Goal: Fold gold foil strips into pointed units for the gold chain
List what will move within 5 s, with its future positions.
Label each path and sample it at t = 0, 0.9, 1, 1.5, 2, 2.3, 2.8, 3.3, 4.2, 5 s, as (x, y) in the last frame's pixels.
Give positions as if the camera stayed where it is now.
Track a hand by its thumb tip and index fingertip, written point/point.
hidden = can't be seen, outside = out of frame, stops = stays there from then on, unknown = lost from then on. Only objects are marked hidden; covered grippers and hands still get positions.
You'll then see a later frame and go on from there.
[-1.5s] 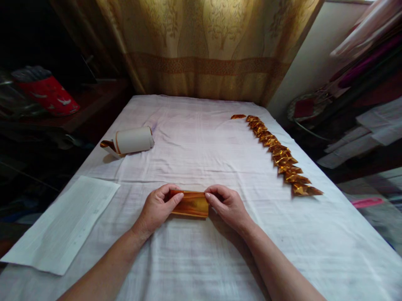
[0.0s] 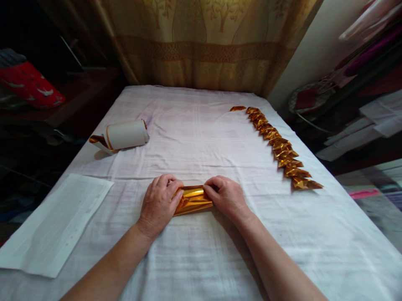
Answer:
rectangular gold foil strip with white backing: (191, 200) (187, 202) (187, 201) (187, 199) (190, 200) (191, 200) (192, 199) (193, 198) (193, 184) (189, 165)
left hand: (179, 190)/(182, 186) (186, 196)/(184, 193) (186, 196)/(183, 193) (187, 200)/(184, 193) (186, 202)/(184, 193) (187, 203)/(184, 193) (187, 200)/(184, 192) (197, 230)/(201, 214) (187, 202)/(187, 193) (187, 173)/(189, 162)
right hand: (207, 186)/(205, 191) (195, 192)/(193, 195) (192, 197)/(192, 201) (188, 204)/(195, 204) (208, 207)/(209, 207) (212, 202)/(204, 198) (199, 231)/(196, 201) (201, 232)/(197, 201) (200, 208)/(198, 185) (191, 171)/(189, 158)

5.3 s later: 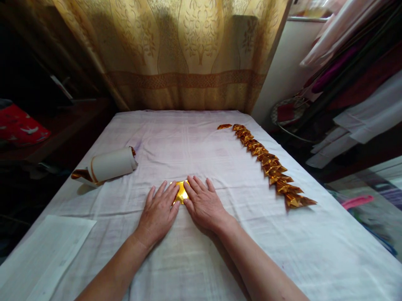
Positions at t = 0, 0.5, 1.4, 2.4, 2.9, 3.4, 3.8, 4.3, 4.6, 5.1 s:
left hand: (176, 202)/(179, 186) (175, 202)/(180, 187) (167, 203)/(177, 188) (174, 202)/(176, 196) (173, 198)/(173, 199) (169, 194)/(166, 201) stops
right hand: (184, 199)/(183, 183) (202, 197)/(199, 180) (198, 203)/(192, 186) (192, 201)/(192, 196) (193, 195)/(194, 195) (195, 193)/(195, 196) stops

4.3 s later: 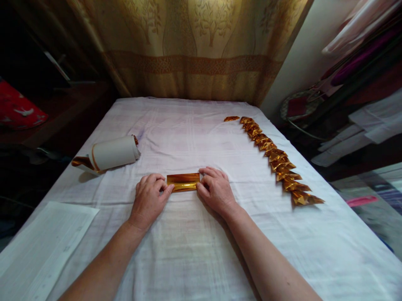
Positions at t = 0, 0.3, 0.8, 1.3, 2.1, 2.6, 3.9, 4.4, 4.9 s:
left hand: (171, 185)/(166, 192) (171, 184)/(166, 192) (171, 184)/(167, 192) (171, 184)/(166, 188) (193, 207)/(191, 190) (191, 206)/(192, 190) (194, 207)/(195, 191) (182, 209)/(184, 191) (172, 208)/(172, 193)
right hand: (199, 184)/(198, 188) (199, 183)/(198, 187) (199, 183)/(197, 186) (200, 183)/(198, 187) (200, 182)/(198, 186) (200, 183)/(197, 183) (199, 184)/(193, 184) (197, 184)/(193, 184) (199, 183)/(194, 179)

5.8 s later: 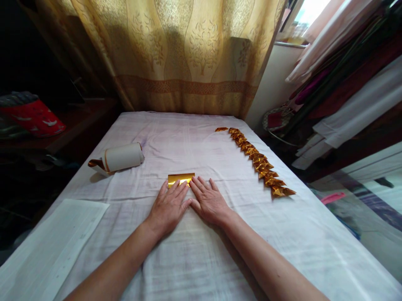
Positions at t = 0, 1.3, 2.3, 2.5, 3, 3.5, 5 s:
rectangular gold foil strip with white backing: (182, 180) (183, 183) (186, 175) (185, 175) (192, 184) (188, 178) (187, 186)
left hand: (189, 201)/(188, 187) (170, 189)/(171, 187) (188, 196)/(189, 184) (187, 195)/(186, 182) (175, 189)/(180, 185) (177, 191)/(182, 190) (180, 193)/(174, 199)
right hand: (188, 199)/(188, 182) (197, 191)/(197, 178) (196, 187)/(194, 183) (194, 192)/(186, 186) (200, 187)/(200, 171) (197, 188)/(193, 188) (199, 191)/(202, 195)

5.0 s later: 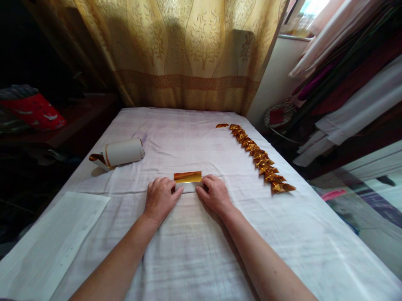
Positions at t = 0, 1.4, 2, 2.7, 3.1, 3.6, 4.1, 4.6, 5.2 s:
rectangular gold foil strip with white backing: (187, 181) (188, 178) (188, 181) (187, 180) (188, 181) (188, 180) (189, 181) (189, 182) (190, 190)
left hand: (181, 188)/(174, 193) (190, 197)/(196, 189) (178, 208)/(182, 193) (177, 207)/(182, 192) (177, 199)/(181, 193) (177, 190)/(176, 184) (178, 191)/(176, 187) (178, 185)/(175, 185) (176, 183)/(175, 172)
right hand: (199, 186)/(202, 190) (201, 186)/(203, 186) (202, 185)/(204, 186) (189, 208)/(188, 187) (201, 202)/(200, 186) (201, 189)/(199, 177) (203, 190)/(201, 185) (204, 186)/(201, 186) (202, 183)/(200, 178)

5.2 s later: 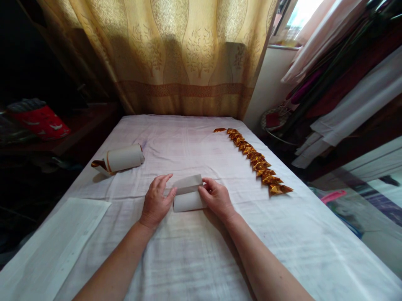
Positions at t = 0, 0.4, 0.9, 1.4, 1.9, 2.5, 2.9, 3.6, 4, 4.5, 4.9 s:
left hand: (174, 187)/(174, 176) (190, 206)/(193, 195) (188, 206)/(189, 192) (189, 205)/(191, 196) (182, 195)/(186, 186) (186, 203)/(189, 193) (193, 214)/(193, 197) (192, 215)/(193, 195) unknown
right hand: (200, 187)/(198, 182) (202, 186)/(201, 177) (204, 198)/(196, 189) (197, 201)/(195, 196) (197, 192)/(195, 194) (197, 189)/(196, 191) (197, 189)/(196, 191) (197, 188)/(197, 191) (197, 188)/(197, 191) (197, 188)/(197, 191) (198, 188)/(197, 185)

